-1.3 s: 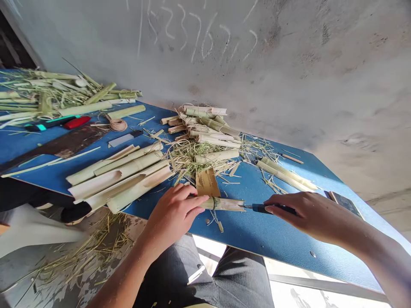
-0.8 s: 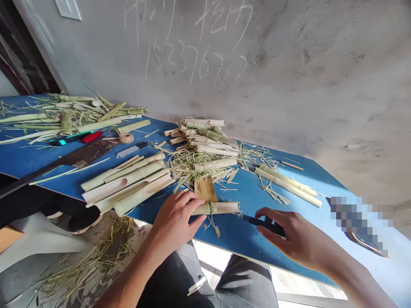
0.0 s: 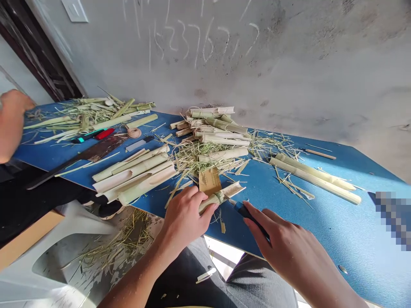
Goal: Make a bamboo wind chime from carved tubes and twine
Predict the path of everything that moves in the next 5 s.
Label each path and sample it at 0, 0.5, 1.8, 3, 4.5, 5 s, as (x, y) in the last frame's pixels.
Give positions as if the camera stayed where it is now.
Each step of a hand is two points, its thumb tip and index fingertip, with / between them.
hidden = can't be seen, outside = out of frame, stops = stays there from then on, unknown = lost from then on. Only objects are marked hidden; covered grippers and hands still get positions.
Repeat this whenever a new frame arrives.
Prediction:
short carved bamboo tube with node: (220, 197) (217, 198) (218, 195) (220, 196) (227, 211) (228, 210)
blue and black rotary carving tool: (256, 222) (293, 214) (252, 217) (262, 218) (300, 207) (300, 207)
left hand: (214, 202)/(207, 203) (214, 202)/(208, 200) (215, 202)/(209, 201) (215, 202)/(212, 194) (221, 217)/(221, 207) (223, 219)/(221, 203)
right hand: (248, 219)/(242, 203) (284, 206)/(275, 196) (247, 216)/(242, 202) (252, 211)/(245, 195) unknown

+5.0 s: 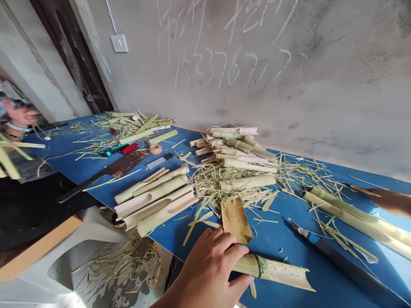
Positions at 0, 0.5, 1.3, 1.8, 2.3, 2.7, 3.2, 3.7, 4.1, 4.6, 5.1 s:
short carved bamboo tube with node: (258, 266) (255, 264) (254, 262) (256, 267) (271, 296) (260, 287) (229, 249) (234, 239) (235, 230) stops
tan sandpaper sheet: (236, 220) (236, 220) (236, 220) (236, 220) (238, 224) (241, 210) (253, 211) (257, 228) (240, 214) stops
left hand: (251, 277)/(249, 254) (251, 274)/(247, 252) (244, 267)/(249, 255) (244, 271)/(251, 257) (250, 289)/(256, 273) (248, 291)/(253, 274) (220, 251)/(226, 241) (226, 245)/(224, 237) (237, 237)/(234, 231) (235, 236)/(232, 236) (235, 235)/(230, 235)

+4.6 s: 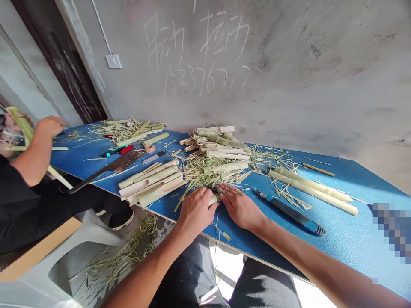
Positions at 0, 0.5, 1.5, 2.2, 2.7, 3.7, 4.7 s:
left hand: (214, 201)/(212, 201) (215, 201)/(211, 201) (212, 203)/(210, 200) (211, 203)/(210, 201) (211, 203)/(210, 200) (208, 202)/(210, 195) (204, 204)/(209, 192)
right hand: (221, 197)/(212, 188) (223, 196)/(214, 189) (224, 196)/(216, 189) (223, 194)/(216, 189) (223, 195)/(217, 192) (233, 209)/(214, 197) (235, 205)/(214, 192)

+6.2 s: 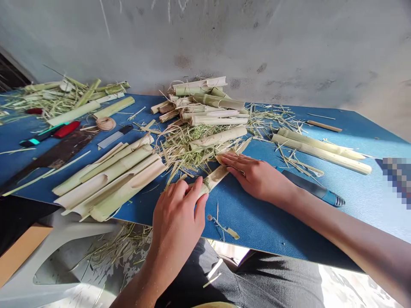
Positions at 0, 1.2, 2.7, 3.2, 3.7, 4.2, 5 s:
short carved bamboo tube with node: (207, 182) (208, 193) (205, 188) (205, 184) (206, 186) (209, 186) (206, 188)
tan sandpaper sheet: (222, 157) (221, 165) (218, 163) (230, 158) (219, 163) (224, 173) (225, 174)
left hand: (203, 193)/(202, 178) (206, 197)/(206, 192) (203, 192)/(201, 186) stops
right hand: (225, 177)/(210, 166) (222, 182)/(206, 171) (223, 182)/(209, 170) (221, 182)/(207, 171) (216, 186)/(202, 174) (216, 189)/(201, 176) (216, 189)/(201, 176)

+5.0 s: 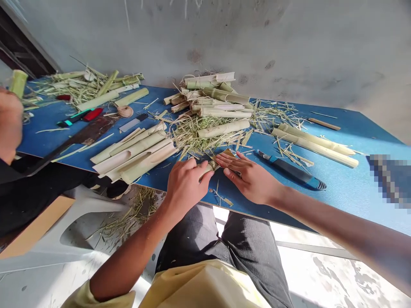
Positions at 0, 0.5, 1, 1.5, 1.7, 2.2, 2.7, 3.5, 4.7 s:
short carved bamboo tube with node: (209, 167) (209, 164) (206, 164) (203, 166) (203, 162) (206, 161) (206, 163) (203, 163) (202, 164)
tan sandpaper sheet: (226, 155) (226, 148) (227, 140) (221, 147) (216, 145) (220, 145) (227, 145) (220, 157) (213, 162)
left hand: (209, 169)/(207, 164) (209, 170)/(208, 163) (204, 165)/(201, 169) (199, 171)/(196, 166) (199, 166)/(196, 169) (203, 166)/(202, 161) (205, 168)/(203, 161) (195, 166)/(201, 159) (194, 167)/(200, 159)
right hand: (218, 166)/(206, 157) (215, 163)/(204, 155) (229, 157)/(216, 146) (219, 166)/(210, 154) (218, 162)/(208, 151) (221, 161)/(213, 151) (226, 156)/(218, 146) (224, 166)/(226, 163) (220, 166)/(213, 163)

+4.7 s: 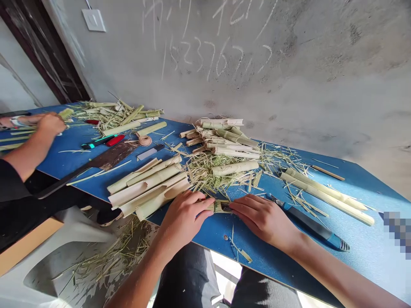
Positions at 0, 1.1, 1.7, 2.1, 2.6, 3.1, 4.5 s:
tan sandpaper sheet: (229, 206) (247, 203) (245, 201) (243, 203) (224, 204) (237, 205) (229, 202)
right hand: (237, 212)/(229, 207) (254, 207)/(246, 205) (253, 207)/(245, 203) (250, 212)/(241, 211) (234, 218)/(221, 212) (250, 210)/(237, 209) (235, 210)/(228, 208)

